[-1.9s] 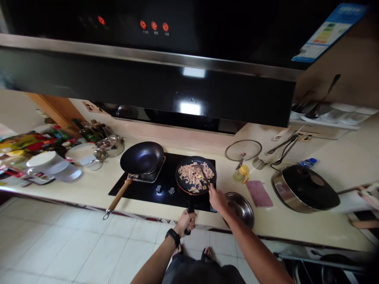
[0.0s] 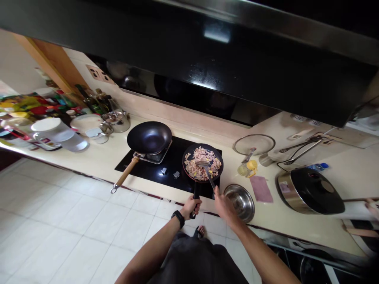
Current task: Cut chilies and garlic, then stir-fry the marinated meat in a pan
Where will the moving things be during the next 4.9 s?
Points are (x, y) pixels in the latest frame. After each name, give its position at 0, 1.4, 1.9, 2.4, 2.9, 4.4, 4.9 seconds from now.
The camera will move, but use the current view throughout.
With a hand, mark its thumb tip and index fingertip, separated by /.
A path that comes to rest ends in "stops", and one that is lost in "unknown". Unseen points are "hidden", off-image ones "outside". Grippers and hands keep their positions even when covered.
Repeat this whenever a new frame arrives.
red and black frying pan with meat: (203, 163) (202, 164) (202, 164) (202, 163) (202, 164) (207, 162) (204, 173)
metal spatula: (209, 175) (208, 170) (213, 172) (217, 179) (206, 179) (241, 174) (248, 178)
right hand: (216, 193)/(217, 185) (215, 185)/(216, 177) (220, 188)/(220, 179) (224, 198)/(224, 189) (214, 198)/(214, 188) (245, 206)/(242, 194) (248, 203)/(245, 192)

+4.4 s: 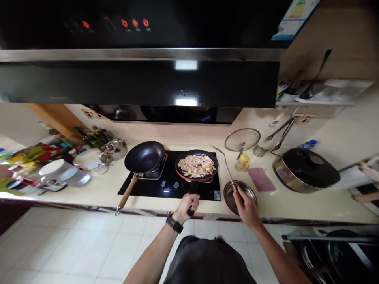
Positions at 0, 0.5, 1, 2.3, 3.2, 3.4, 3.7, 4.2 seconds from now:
red and black frying pan with meat: (197, 166) (196, 177) (197, 170) stops
metal spatula: (228, 169) (235, 171) (234, 171) (236, 172) (205, 174) (203, 173) (207, 179) (206, 177)
right hand: (236, 197)/(234, 188) (239, 193)/(237, 185) (238, 192)/(237, 184) (240, 190)/(238, 182) (217, 191)/(216, 184) (212, 190)/(211, 182) (216, 194)/(214, 185) (215, 189)/(215, 181)

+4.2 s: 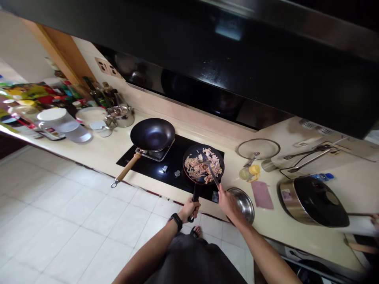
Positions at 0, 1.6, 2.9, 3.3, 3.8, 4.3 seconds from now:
metal spatula: (213, 174) (205, 183) (222, 182) (222, 181) (216, 181) (233, 180)
right hand: (219, 190)/(220, 181) (215, 206)/(214, 194) (224, 205)/(224, 196) (224, 203)/(224, 195) (221, 201)/(221, 192) (234, 206)/(235, 195)

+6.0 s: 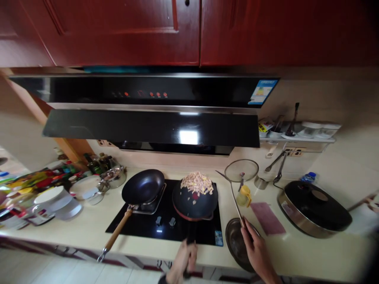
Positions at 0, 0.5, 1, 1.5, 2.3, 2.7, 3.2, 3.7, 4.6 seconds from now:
metal spatula: (235, 199) (213, 207) (208, 205) (203, 204) (201, 210) (200, 208) (203, 213) (227, 202) (237, 201)
left hand: (200, 246)/(194, 246) (201, 245)/(196, 244) (202, 249)/(196, 249) (202, 249)/(196, 250) (201, 252)/(196, 250) (201, 249)/(196, 250) (201, 251)/(196, 252) (195, 238)/(189, 237) (199, 242)/(193, 240)
right hand: (240, 225)/(238, 215) (221, 225)/(219, 217) (215, 225)/(215, 215) (211, 224)/(211, 213) (210, 228)/(209, 217) (208, 224)/(208, 214) (216, 234)/(214, 223) (235, 231)/(234, 218) (242, 227)/(240, 217)

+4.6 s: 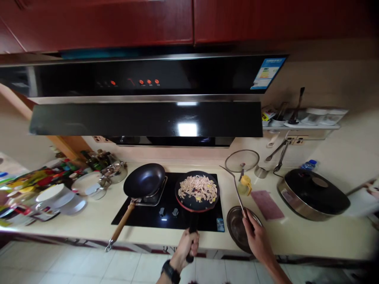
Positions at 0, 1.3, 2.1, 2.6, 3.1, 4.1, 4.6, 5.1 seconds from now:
red and black frying pan with meat: (197, 192) (197, 187) (196, 191) (196, 180) (195, 191) stops
metal spatula: (237, 192) (237, 188) (241, 191) (238, 184) (226, 193) (207, 203) (213, 196) (217, 205)
left hand: (201, 231)/(196, 229) (201, 228)/(196, 226) (200, 230)/(196, 227) (201, 217)/(195, 217) (201, 232)/(197, 230) (199, 229)/(197, 234) stops
right hand: (243, 216)/(241, 207) (243, 213)/(240, 205) (245, 213)/(243, 205) (245, 210)/(242, 203) (232, 213)/(231, 208) (221, 227)/(218, 215) (219, 214)/(219, 208) (225, 226)/(225, 217)

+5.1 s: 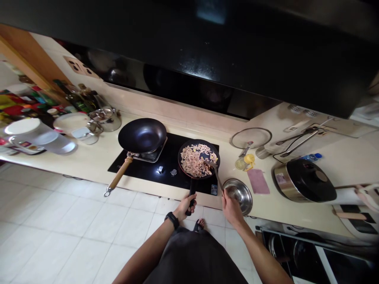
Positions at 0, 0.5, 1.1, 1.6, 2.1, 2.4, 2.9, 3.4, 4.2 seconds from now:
metal spatula: (218, 177) (208, 175) (208, 170) (205, 166) (206, 179) (202, 171) (212, 184) (212, 180) (215, 179)
right hand: (223, 196)/(223, 188) (213, 194)/(213, 184) (215, 187)/(214, 178) (212, 186)/(212, 176) (217, 196)/(215, 187) (210, 190)/(210, 180) (225, 208)/(223, 196) (220, 202)/(219, 190) (224, 203)/(224, 192)

